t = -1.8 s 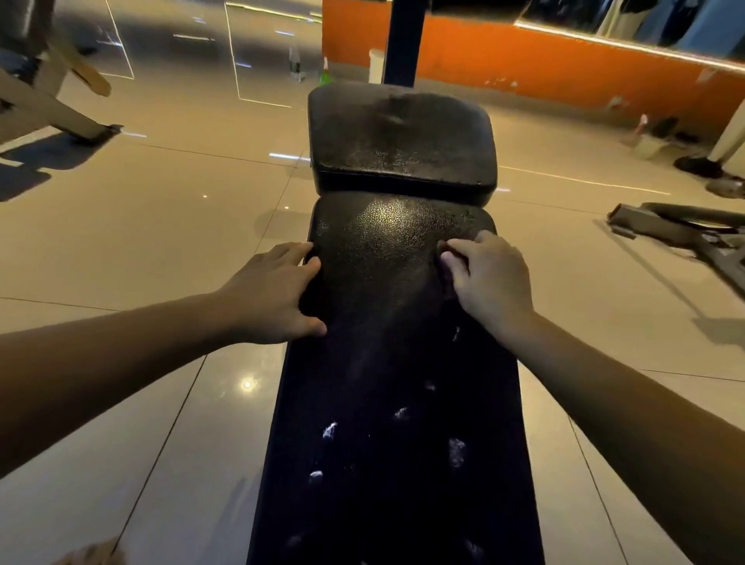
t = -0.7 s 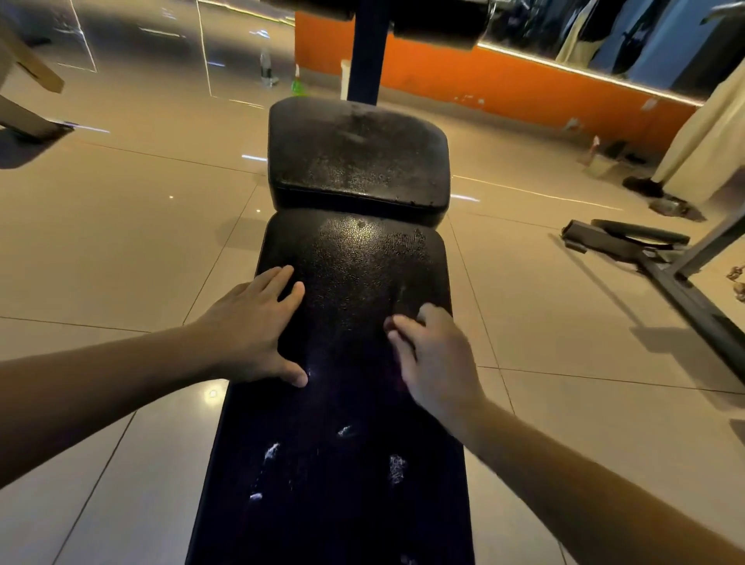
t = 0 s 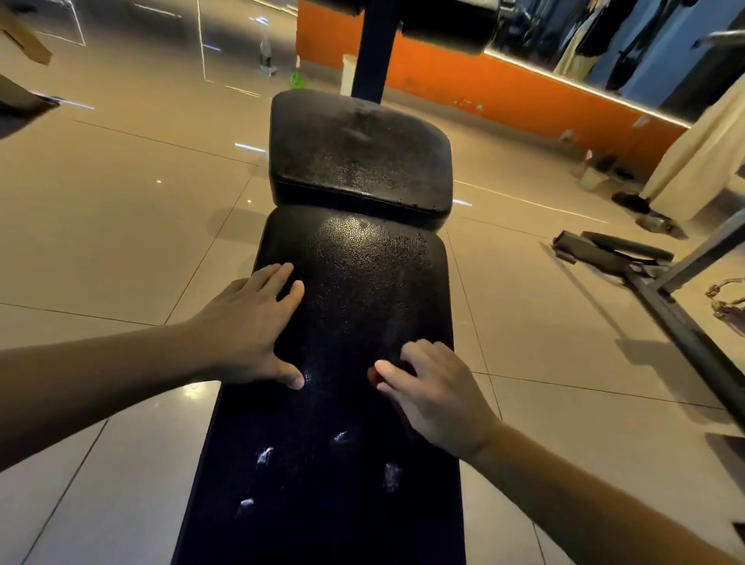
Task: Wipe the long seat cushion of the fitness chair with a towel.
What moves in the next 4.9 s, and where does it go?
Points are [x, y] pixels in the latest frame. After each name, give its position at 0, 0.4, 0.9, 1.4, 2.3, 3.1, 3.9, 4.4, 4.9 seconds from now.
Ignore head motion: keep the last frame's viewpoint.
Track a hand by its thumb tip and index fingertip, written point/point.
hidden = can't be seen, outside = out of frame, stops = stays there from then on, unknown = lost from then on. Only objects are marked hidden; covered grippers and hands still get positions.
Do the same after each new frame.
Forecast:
dark red towel: [380, 380] [377, 403] [379, 338] [374, 338] [346, 407] [383, 453] [360, 528] [385, 540] [383, 469]
left hand: [311, 379]/[304, 271] [311, 379]/[304, 272] [310, 382]/[304, 272] [307, 383]/[305, 274] [294, 399]/[293, 313] [300, 429]/[294, 320] [305, 437]/[304, 307] stops
right hand: [383, 373]/[387, 356] [373, 377]/[379, 362] [383, 326]/[389, 320] [377, 329]/[384, 325] [348, 412]/[359, 407] [383, 452]/[386, 439] [360, 539]/[368, 525] [380, 535]/[388, 521] [370, 443]/[385, 434]

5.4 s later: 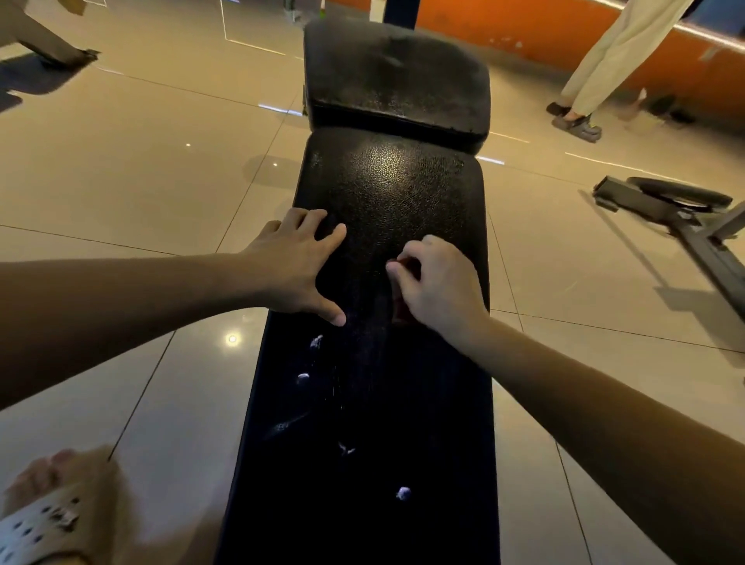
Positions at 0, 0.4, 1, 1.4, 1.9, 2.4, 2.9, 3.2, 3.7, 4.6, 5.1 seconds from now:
dark red towel: [402, 291] [409, 306] [336, 277] [334, 280] [334, 278] [302, 291] [282, 341] [273, 342] [291, 289] [360, 361] [347, 422]
left hand: [349, 322]/[346, 222] [335, 315]/[346, 219] [305, 306]/[328, 229] [299, 305]/[326, 228] [287, 301]/[311, 231] [275, 306]/[304, 234] [276, 304]/[304, 236] [268, 305]/[302, 237] [275, 289]/[303, 235] [277, 320]/[301, 261] [285, 434]/[301, 314]
right hand: [388, 263]/[399, 267] [395, 275]/[408, 281] [333, 272]/[346, 271] [327, 263]/[338, 263] [325, 257]/[338, 258] [295, 281]/[307, 279] [284, 337]/[292, 331] [270, 336]/[278, 331] [288, 283]/[296, 282] [350, 336]/[362, 335] [349, 423]/[349, 400]

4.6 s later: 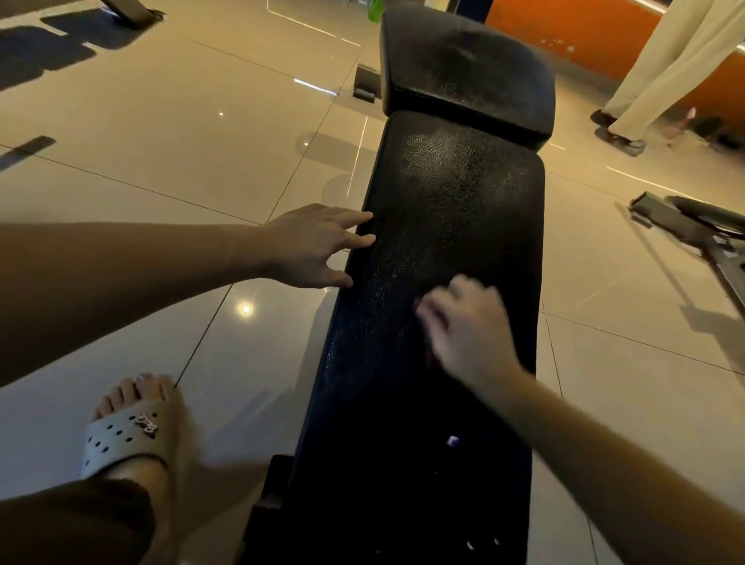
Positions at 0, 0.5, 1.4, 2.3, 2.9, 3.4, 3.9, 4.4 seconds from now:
dark red towel: [426, 326] [411, 377] [462, 407] [485, 399] [457, 414] [447, 458] [438, 500] [459, 426]
left hand: [356, 281]/[379, 232] [359, 378]/[377, 278] [385, 460]/[369, 336] [384, 451]/[367, 339] stops
right hand: [420, 303]/[428, 304] [414, 377]/[413, 358] [466, 410]/[468, 389] [486, 399]/[485, 385] [464, 427]/[464, 405] [449, 468]/[451, 447] [441, 471]/[445, 465] [461, 407]/[463, 400]

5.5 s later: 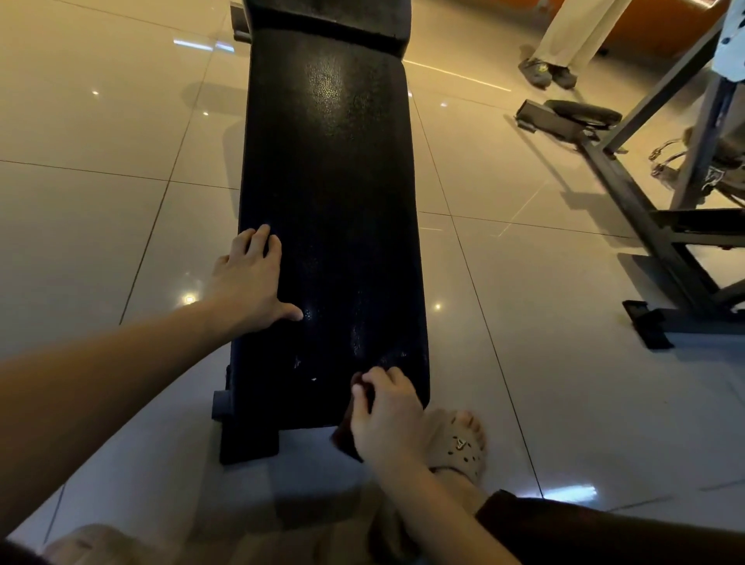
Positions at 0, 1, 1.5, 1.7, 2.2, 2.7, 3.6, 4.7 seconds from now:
dark red towel: [352, 417] [415, 368] [394, 373] [298, 395] [357, 362] [392, 354] [317, 362] [316, 350]
right hand: [356, 381]/[360, 373] [417, 349]/[425, 345] [397, 355]/[406, 350] [298, 377]/[305, 368] [357, 349]/[365, 343] [396, 336]/[405, 335] [317, 355]/[325, 348] [318, 337]/[326, 330]

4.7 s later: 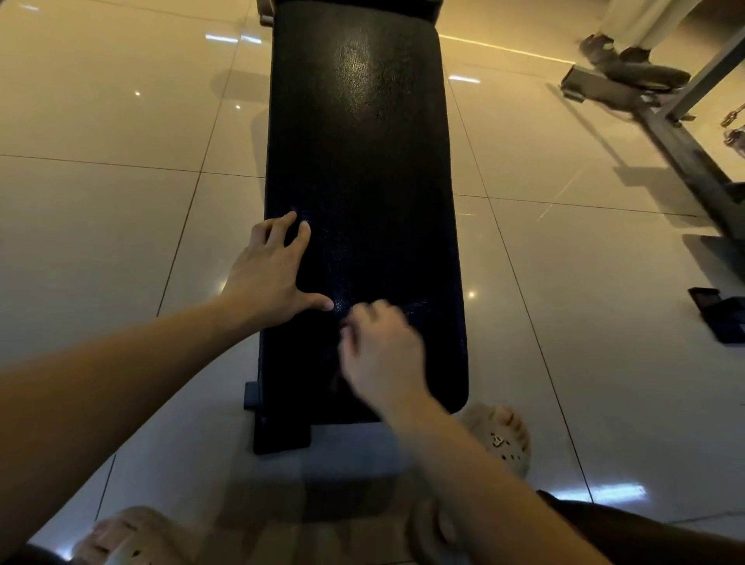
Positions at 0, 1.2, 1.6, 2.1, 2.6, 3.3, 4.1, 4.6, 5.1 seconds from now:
dark red towel: [345, 344] [413, 279] [380, 299] [430, 290] [429, 312] [384, 301] [411, 426] [389, 460] [380, 445]
left hand: [336, 302]/[304, 216] [339, 302]/[305, 215] [338, 300]/[305, 215] [337, 302]/[305, 216] [338, 299]/[304, 225] [310, 350]/[284, 303] [395, 409]/[395, 412] [376, 451]/[369, 449] [372, 431]/[368, 436]
right hand: [346, 330]/[355, 323] [378, 282]/[411, 268] [380, 321]/[388, 308] [434, 308]/[441, 299] [437, 331]/[439, 318] [401, 315]/[395, 296] [428, 426]/[421, 405] [424, 397]/[398, 334] [423, 399]/[399, 340]

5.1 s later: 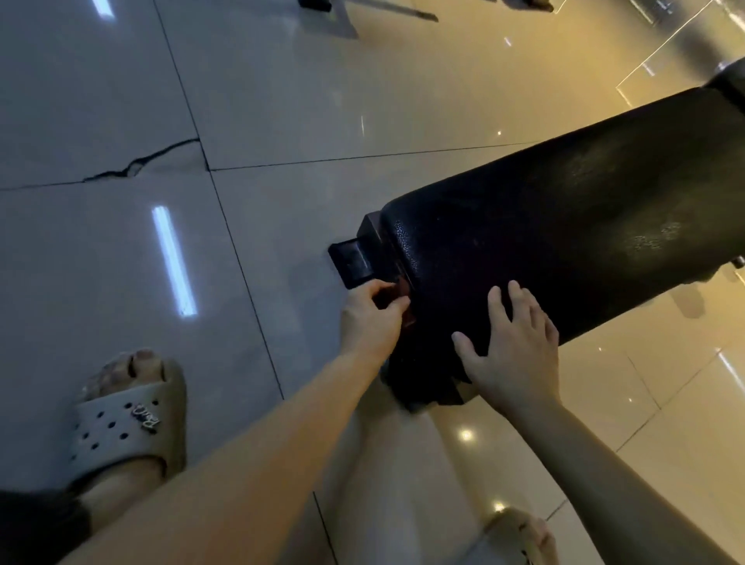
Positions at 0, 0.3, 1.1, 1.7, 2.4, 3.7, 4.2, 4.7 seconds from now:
dark red towel: [397, 305] [379, 258] [443, 398] [416, 352] [428, 402] [470, 409] [489, 390] [496, 382]
left hand: [405, 294]/[404, 287] [383, 247]/[379, 243] [446, 372]/[449, 364] [420, 329]/[418, 320] [430, 392]/[431, 383] [504, 352]/[512, 297] [493, 354]/[551, 289] [496, 355]/[552, 289]
right hand: [456, 327]/[496, 283] [456, 330]/[496, 284] [465, 358]/[493, 284] [468, 358]/[495, 286] [517, 394]/[506, 399] [485, 411]/[475, 406] [498, 370]/[507, 370] [512, 364]/[516, 361]

